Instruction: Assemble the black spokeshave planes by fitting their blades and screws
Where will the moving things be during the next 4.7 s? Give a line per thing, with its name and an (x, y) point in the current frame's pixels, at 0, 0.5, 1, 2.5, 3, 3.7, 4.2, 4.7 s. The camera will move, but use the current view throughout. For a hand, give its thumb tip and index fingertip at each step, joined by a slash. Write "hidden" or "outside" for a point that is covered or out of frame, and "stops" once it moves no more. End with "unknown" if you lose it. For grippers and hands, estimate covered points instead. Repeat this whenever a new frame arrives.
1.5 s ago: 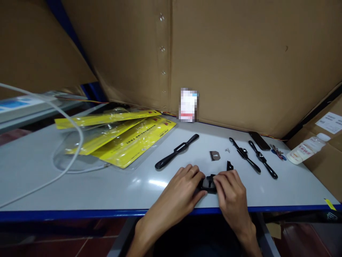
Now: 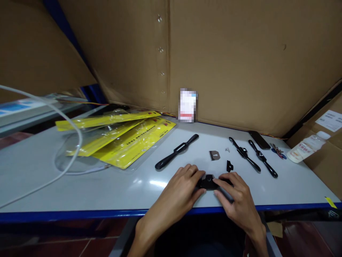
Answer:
small silver screw: (227, 150) (227, 150) (227, 150) (227, 150) (227, 150) (227, 150) (229, 152) (233, 157)

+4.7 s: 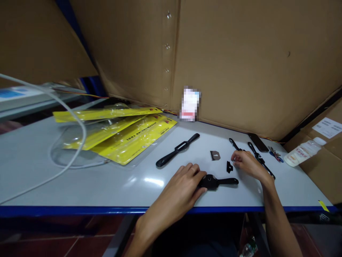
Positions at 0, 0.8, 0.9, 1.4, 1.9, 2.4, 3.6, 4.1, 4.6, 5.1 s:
small silver screw: (235, 158) (210, 173) (211, 172) (205, 176) hidden hidden hidden (212, 177) (207, 181) (205, 180)
left hand: (204, 186)/(209, 178) (204, 187)/(208, 178) (204, 187)/(208, 179) (203, 187)/(207, 177) (196, 185)/(205, 186) (198, 183)/(204, 189) (200, 184)/(206, 188) (197, 182)/(205, 186) (207, 181)/(202, 178) (206, 179)/(200, 179)
right hand: (237, 163)/(232, 162) (214, 173)/(208, 174) (213, 172)/(208, 173) (212, 173)/(208, 177) (214, 172)/(205, 177) (215, 174)/(205, 179) (212, 175)/(211, 176) (226, 184)/(218, 181) (220, 187)/(210, 188) (219, 187)/(209, 188)

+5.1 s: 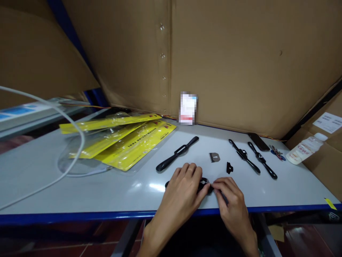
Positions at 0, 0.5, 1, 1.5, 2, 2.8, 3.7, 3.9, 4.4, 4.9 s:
left hand: (206, 181)/(200, 181) (196, 184)/(209, 184) (205, 185)/(208, 189) (200, 182)/(206, 183) (204, 183)/(206, 179) (204, 180)/(201, 181) (199, 184)/(210, 187) (204, 182)/(207, 179) (203, 183)/(208, 180) (206, 185)/(210, 184)

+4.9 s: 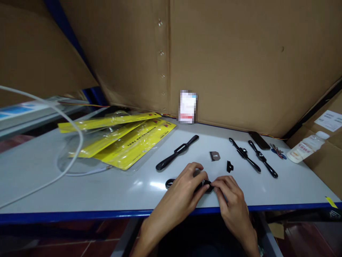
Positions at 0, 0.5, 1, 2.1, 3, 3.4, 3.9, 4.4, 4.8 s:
left hand: (206, 184)/(210, 183) (201, 181)/(210, 179) (202, 181)/(207, 177) (201, 181)/(207, 178) (201, 181)/(209, 181) (202, 182)/(205, 177) (195, 182)/(206, 189) (199, 180)/(208, 183) (204, 180)/(205, 178)

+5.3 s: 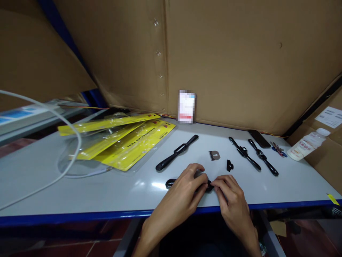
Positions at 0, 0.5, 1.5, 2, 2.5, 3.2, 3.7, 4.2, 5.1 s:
black spokeshave with blade: (204, 186) (204, 184) (204, 186) (203, 187) (207, 188) (242, 166) (243, 168) (240, 158) (240, 158)
black spokeshave body without blade: (181, 149) (181, 149) (181, 149) (181, 149) (181, 149) (181, 149) (181, 149) (181, 149) (206, 161)
black cap plate: (205, 182) (205, 182) (205, 184) (204, 186) (222, 177) (243, 165) (244, 167) (241, 157) (241, 157)
small silver screw: (203, 180) (203, 180) hidden hidden hidden (245, 163) (247, 166) hidden hidden
left hand: (204, 182)/(209, 187) (204, 178)/(202, 180) (197, 181)/(210, 183) (196, 181)/(210, 184) (206, 182)/(214, 180) (199, 172)/(204, 157) (207, 185)/(212, 182) (207, 186)/(213, 180) (206, 184)/(214, 173)
right hand: (219, 187)/(209, 186) (219, 187)/(208, 185) (220, 187)/(208, 186) (217, 187)/(208, 186) (216, 195)/(211, 189) (246, 176)/(248, 175) (248, 176)/(251, 178) (271, 168)/(268, 170) (230, 179)/(226, 178)

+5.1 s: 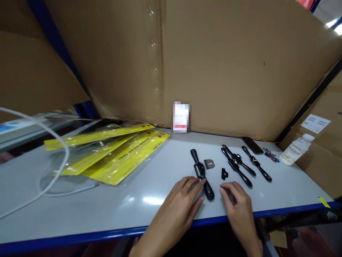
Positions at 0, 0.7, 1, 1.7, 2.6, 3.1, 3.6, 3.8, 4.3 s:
black spokeshave with blade: (234, 165) (234, 165) (234, 165) (235, 164) (233, 163) (233, 163) (234, 165) (237, 160) (239, 156)
black spokeshave body without blade: (200, 170) (198, 181) (200, 184) (202, 187) stops
assembled black spokeshave: (237, 158) (237, 158) (237, 158) (237, 158) (237, 158) (237, 158) (232, 152) (237, 152) (240, 153)
left hand: (200, 194)/(208, 182) (192, 190)/(199, 177) (191, 188)/(199, 178) (197, 192)/(204, 182) stops
right hand: (225, 187)/(220, 187) (241, 183)/(235, 182) (259, 179)/(255, 179) (240, 161)/(237, 160) (220, 145)/(221, 145) (215, 145)/(214, 143) (226, 163)/(226, 151) (230, 158)/(228, 148) (217, 150)/(211, 150)

